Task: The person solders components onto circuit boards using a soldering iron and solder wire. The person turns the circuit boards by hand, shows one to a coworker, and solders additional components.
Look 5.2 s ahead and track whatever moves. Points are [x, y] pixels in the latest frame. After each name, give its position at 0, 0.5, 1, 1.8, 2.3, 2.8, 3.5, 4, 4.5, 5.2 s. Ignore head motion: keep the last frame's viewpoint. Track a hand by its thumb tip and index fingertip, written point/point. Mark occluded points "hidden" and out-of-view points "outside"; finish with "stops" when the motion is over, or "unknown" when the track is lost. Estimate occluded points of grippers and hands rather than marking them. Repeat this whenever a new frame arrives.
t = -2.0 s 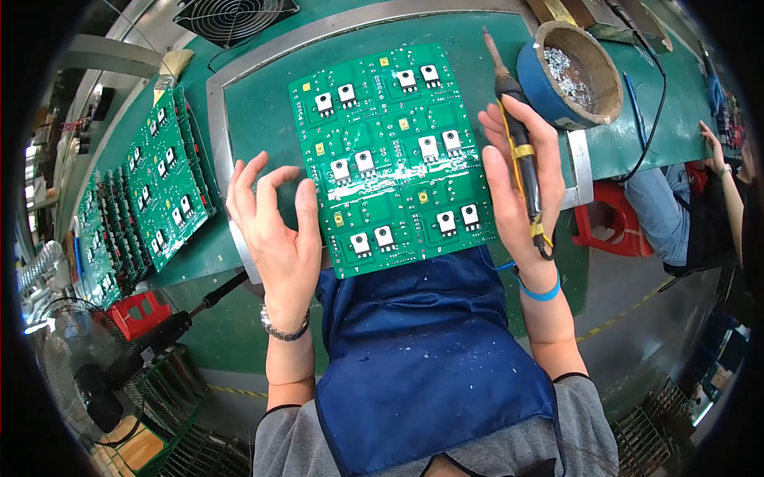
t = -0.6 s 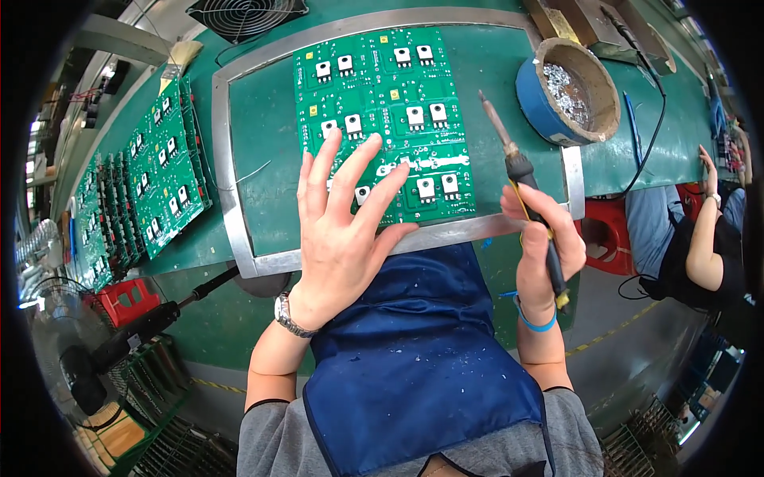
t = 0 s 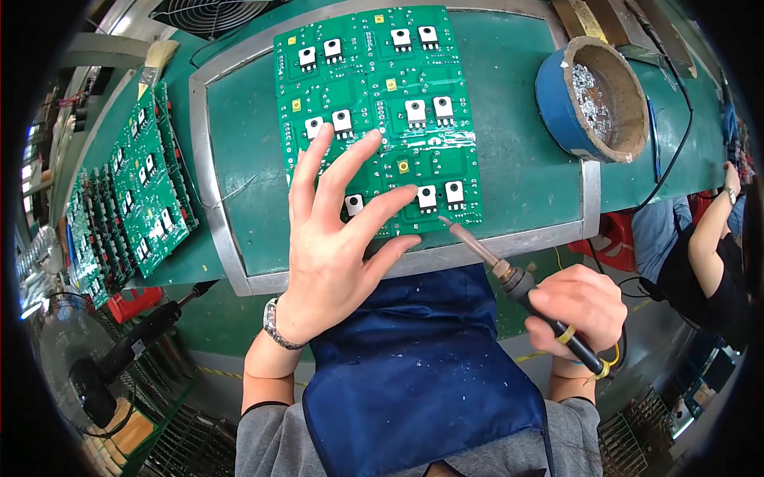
soldering iron with black handle: [525, 292] [506, 296] [498, 287] [500, 292] [504, 290] [507, 287] [503, 291] [497, 291] [502, 288] [508, 294]
right hand: [518, 320]/[533, 294] [507, 317]/[504, 307] stops

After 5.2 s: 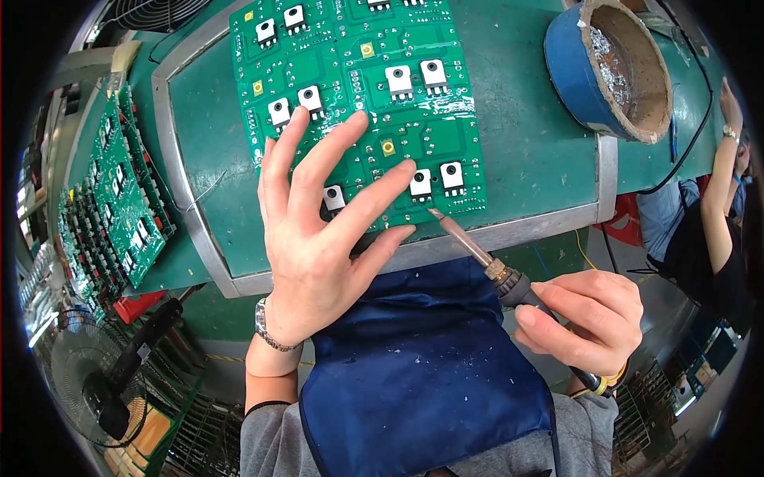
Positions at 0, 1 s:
soldering iron with black handle: [517, 292] [551, 288]
left hand: [388, 228]/[397, 174] [420, 221]/[436, 163]
right hand: [520, 322]/[523, 315] [549, 317]/[564, 301]

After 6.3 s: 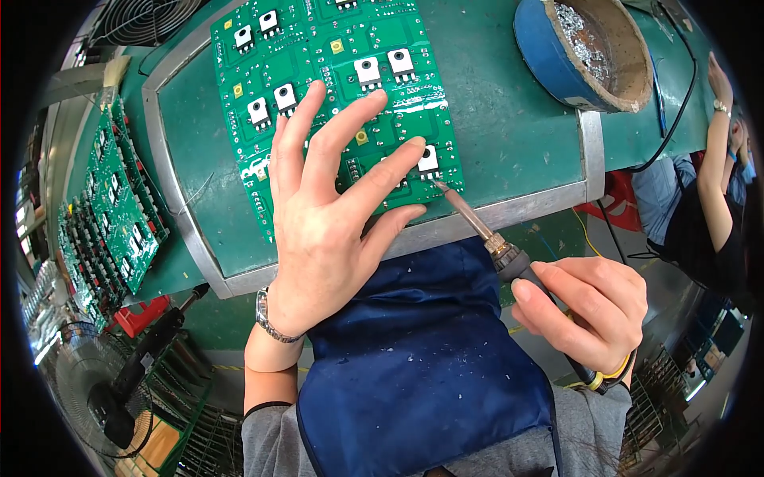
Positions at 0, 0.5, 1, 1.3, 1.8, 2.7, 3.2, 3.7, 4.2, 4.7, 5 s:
green circuit board panel: [332, 93] [330, 93] [331, 92] [332, 91] [320, 101] [337, 89] [327, 104] [325, 96] [331, 113] [326, 98] [328, 82]
soldering iron with black handle: [517, 267] [516, 267] [515, 265] [575, 258] [635, 174] [487, 157] [557, 153] [570, 140] [555, 159] [500, 147] [472, 149]
left hand: [394, 211]/[411, 151] [395, 211]/[412, 151] [396, 211]/[413, 150] [398, 206]/[406, 138] [398, 229]/[387, 140] [290, 237]/[227, 191] [258, 254]/[204, 193] [259, 259]/[188, 194] [274, 263]/[197, 199] [310, 256]/[236, 180] [228, 216]/[210, 158]
right hand: [531, 299]/[521, 288] [533, 299]/[521, 286] [528, 298]/[520, 286] [562, 296]/[586, 276] [634, 189]/[655, 165] [431, 218]/[488, 166] [487, 209]/[554, 161] [494, 205]/[570, 148] [484, 215]/[553, 166] [476, 183]/[499, 149] [467, 196]/[464, 156]

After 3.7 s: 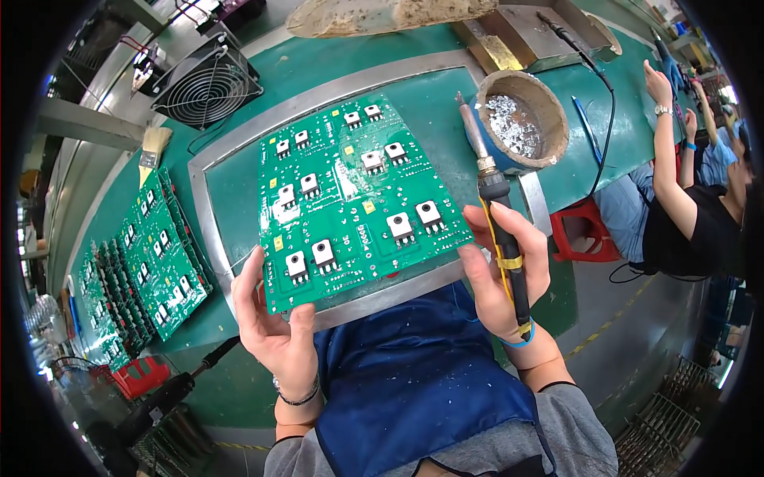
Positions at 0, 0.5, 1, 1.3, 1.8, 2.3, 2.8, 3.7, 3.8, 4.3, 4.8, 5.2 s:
soldering iron with black handle: [495, 200] [492, 213] [449, 215] [429, 219] [559, 226] [573, 223] [522, 288] [489, 287] [488, 287] [533, 268] [567, 208] [456, 202]
length of solder wire: [220, 264] [220, 264] hidden hidden hidden [247, 258] [250, 202] [265, 193] [265, 194] [234, 234] [219, 321] [219, 321]
left hand: [310, 297]/[251, 253] [314, 306]/[252, 259] [336, 307]/[279, 250] [276, 274]/[259, 232] [248, 254]/[246, 241] [238, 263]/[232, 252] [388, 287]/[397, 272] [392, 274]/[405, 250] [393, 274]/[406, 249] [353, 299]/[363, 279] [275, 285]/[263, 254] [294, 248]/[281, 230]
right hand: [458, 251]/[493, 205] [455, 260]/[487, 218] [449, 244]/[457, 216] [445, 254]/[438, 225] [553, 247]/[568, 220] [580, 241]/[586, 215] [524, 311]/[530, 285] [510, 313]/[492, 295] [510, 314]/[491, 296] [539, 295]/[541, 275] [571, 233]/[574, 202] [419, 254]/[444, 197]

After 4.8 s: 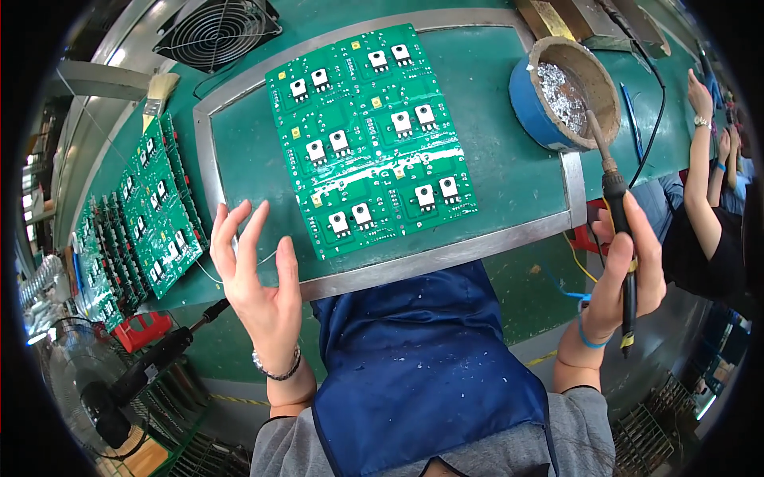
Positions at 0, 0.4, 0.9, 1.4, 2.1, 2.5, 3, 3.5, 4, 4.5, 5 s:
green circuit board panel: [370, 137] [373, 140] [381, 152] [388, 163] [396, 165] [393, 167] [381, 168] [385, 162] [388, 163] [393, 173] [458, 180]
soldering iron with black handle: [617, 203] [494, 171] [520, 184] [524, 193] [526, 195] [530, 198] [659, 70] [618, 34] stops
left hand: [280, 241]/[270, 206] [306, 201]/[293, 180] [282, 220]/[293, 186] [301, 233]/[303, 196] [309, 233]/[308, 195] [314, 234]/[311, 196] [314, 235]/[310, 195] [316, 233]/[313, 193] [314, 228]/[313, 188] [308, 266]/[305, 214] [363, 310]/[348, 233]
right hand: [617, 231]/[624, 197] [447, 223]/[484, 163] [493, 229]/[516, 184] [504, 235]/[523, 194] [508, 230]/[524, 195] [513, 228]/[528, 197] [683, 84]/[668, 72] [645, 57]/[613, 53] [483, 187]/[485, 168] [509, 212]/[486, 178] [588, 278]/[575, 215]

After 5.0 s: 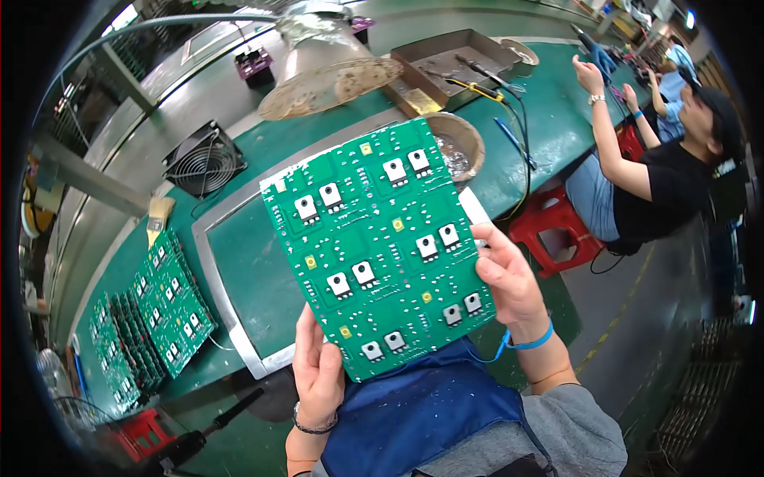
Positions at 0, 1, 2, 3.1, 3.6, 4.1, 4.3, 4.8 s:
green circuit board panel: [382, 248] [54, 340] [110, 359] stops
green circuit board panel: [173, 304] [173, 304] [173, 304] [143, 323] [364, 269] [366, 271] [369, 271] [379, 269]
left hand: [332, 345]/[311, 298] [75, 406]/[70, 391] [69, 359]/[75, 360] [97, 382]/[89, 363] [276, 308]/[271, 276] [282, 304]/[274, 275] [282, 310]/[272, 281] [287, 323]/[273, 285]
right hand: [480, 263]/[457, 230] [371, 253]/[361, 261] [277, 320]/[271, 310] [143, 313]/[139, 292] [401, 235]/[390, 227] [401, 231]/[389, 227] [406, 233]/[394, 229] [415, 238]/[403, 233]

